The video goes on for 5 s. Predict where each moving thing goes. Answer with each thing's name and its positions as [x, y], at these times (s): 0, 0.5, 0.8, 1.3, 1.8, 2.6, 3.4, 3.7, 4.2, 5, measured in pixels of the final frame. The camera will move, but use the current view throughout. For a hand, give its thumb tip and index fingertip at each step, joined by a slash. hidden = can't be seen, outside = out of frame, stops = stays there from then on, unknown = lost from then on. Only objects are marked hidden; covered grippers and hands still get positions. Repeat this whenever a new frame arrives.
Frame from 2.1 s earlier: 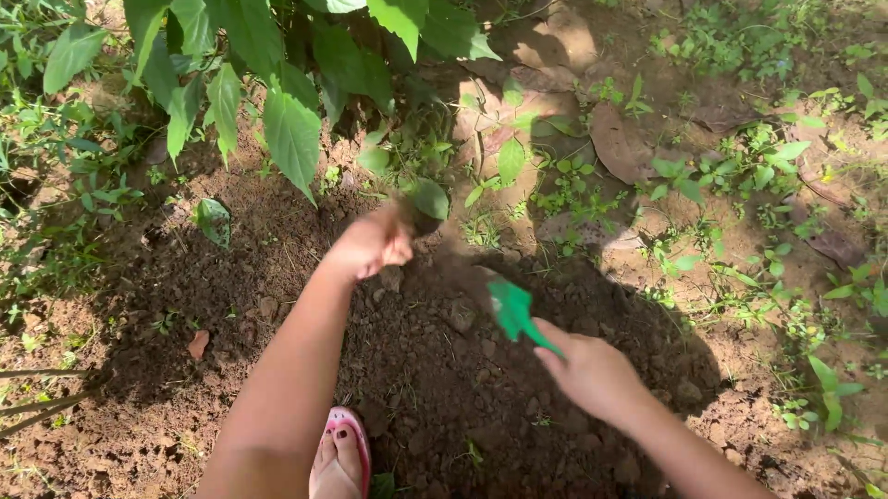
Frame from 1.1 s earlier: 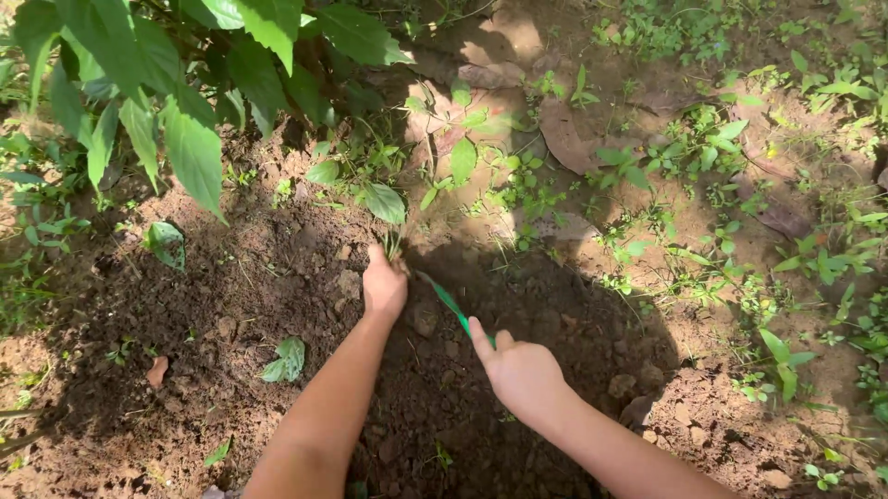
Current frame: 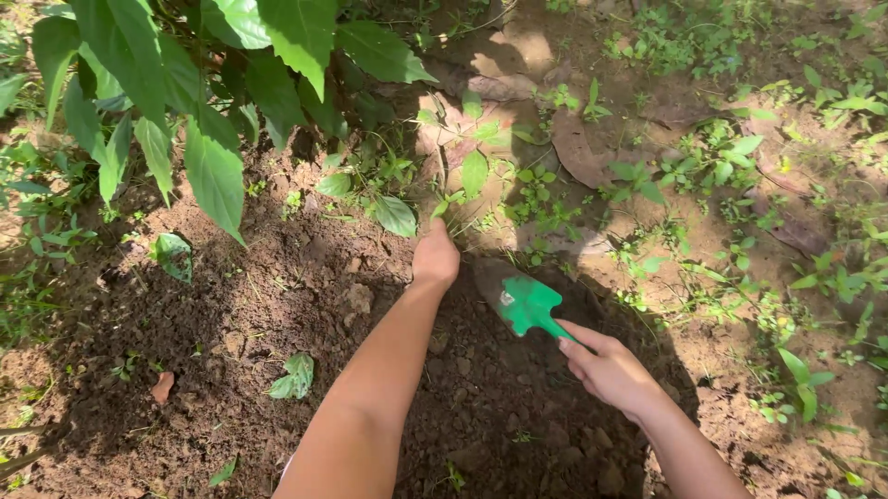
green hand trowel: [524, 302] [470, 326] [514, 254] [499, 268] [461, 275] [573, 328] [547, 312] [543, 303] [598, 315] [549, 284]
pointed dry brown leaf: [566, 241] [566, 241] [566, 241] [566, 241] [566, 241] [566, 241] [566, 241] [566, 241] [566, 241] [507, 257]
tuft of thin grassy weeds: [445, 222] [372, 276] [417, 295] [412, 290] [409, 291] [414, 294] [513, 240] [516, 233] [445, 259] [451, 292]
left hand: [440, 243]/[439, 229] [371, 290]/[370, 288] [406, 306]/[401, 304] [408, 307]/[401, 303] [407, 306]/[399, 301] [411, 305]/[402, 300] [537, 270]/[524, 242] [506, 245]/[503, 241] [445, 273]/[439, 270] [449, 311]/[442, 292]
right hand: [556, 343]/[548, 323] [503, 375]/[497, 336] [537, 291]/[533, 275] [522, 304]/[518, 283] [495, 315]/[486, 279] [599, 371]/[593, 350] [568, 348]/[565, 328] [550, 353]/[559, 319] [612, 363]/[609, 338] [568, 324]/[565, 302]

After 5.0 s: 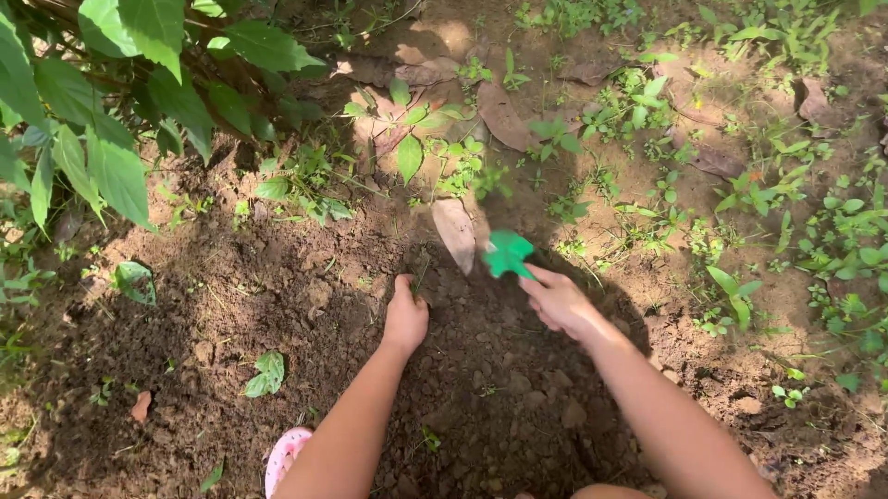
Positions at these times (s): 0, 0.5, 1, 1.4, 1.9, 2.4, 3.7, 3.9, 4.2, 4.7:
green hand trowel: [505, 254] [551, 291] [558, 222] [541, 216] [544, 211] [542, 206] [541, 205] [539, 203] [540, 221] [486, 219]
pointed dry brown leaf: [454, 231] [458, 257] [458, 257] [458, 257] [458, 257] [458, 257] [458, 257] [458, 257] [458, 257] hidden
tuft of thin grassy weeds: [418, 277] [406, 234] hidden hidden hidden hidden hidden hidden hidden hidden
bunch of small-leaved green weeds: [470, 171] [470, 171] [470, 171] [477, 159] [469, 164] [497, 213] [449, 178] [454, 195] [457, 243] [433, 271]
left hand: [418, 295]/[410, 279] [397, 229]/[395, 219] [470, 219]/[467, 225] [494, 206]/[501, 170] [466, 214]/[462, 206] [498, 249]/[496, 243] [452, 197]/[450, 197] [463, 215]/[461, 221] [470, 264]/[464, 265] [450, 288]/[444, 287]
right hand: [526, 287]/[524, 269] [574, 335]/[563, 298] [581, 246]/[576, 232] [572, 245]/[569, 243] [572, 239]/[567, 240] [570, 241]/[567, 242] [566, 239]/[562, 239] [564, 238]/[562, 240] [575, 246]/[570, 245] [503, 243]/[500, 232]

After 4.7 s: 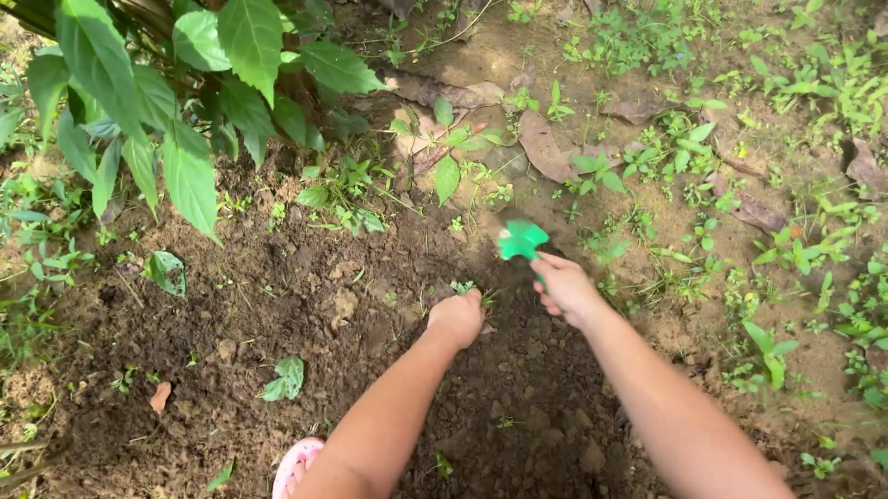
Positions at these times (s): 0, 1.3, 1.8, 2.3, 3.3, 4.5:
green hand trowel: [520, 240] [508, 240] [476, 231] [504, 221] [498, 221] [540, 253]
right hand: [537, 266]/[533, 254] [520, 270]/[519, 257] [496, 266]/[496, 239] [504, 247]/[509, 236] [507, 246]/[508, 231] [534, 281]/[539, 264]

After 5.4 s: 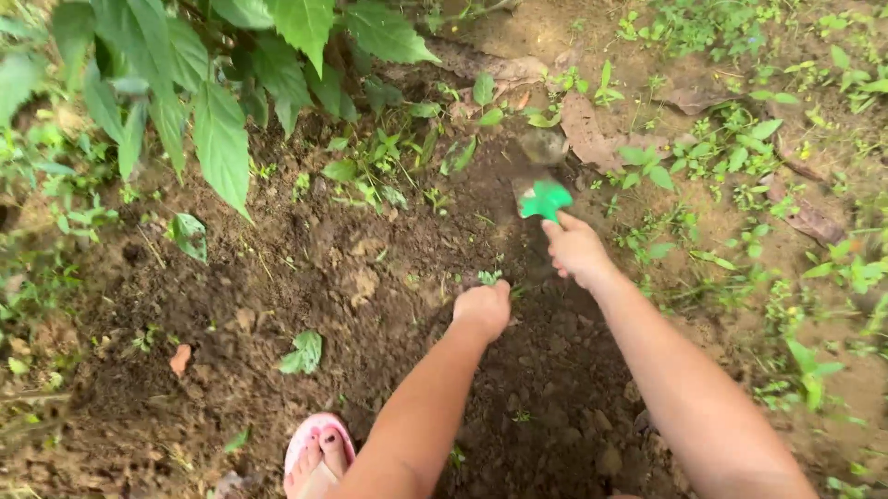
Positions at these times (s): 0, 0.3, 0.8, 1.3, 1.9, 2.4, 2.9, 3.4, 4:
green hand trowel: [542, 200] [553, 165] [513, 262] [568, 226] [563, 222] [561, 224] [569, 218] stops
bunch of small-leaved green weeds: [490, 279] [493, 281] [462, 261] [430, 173] [431, 218] hidden hidden hidden hidden
long leafy weed stem: hidden hidden hidden hidden hidden hidden hidden [418, 114] [417, 131]
left hand: [499, 303]/[497, 303] [499, 299]/[499, 301] [475, 273]/[469, 279] [434, 202]/[434, 192] [425, 214]/[434, 211] [375, 144]/[369, 136] [403, 149]/[394, 160] [390, 125]/[387, 110] [394, 144]/[391, 145]
right hand: [546, 232]/[545, 223] [543, 222]/[550, 201] [535, 287]/[534, 270] [600, 247]/[605, 254] [593, 248]/[593, 249] stops

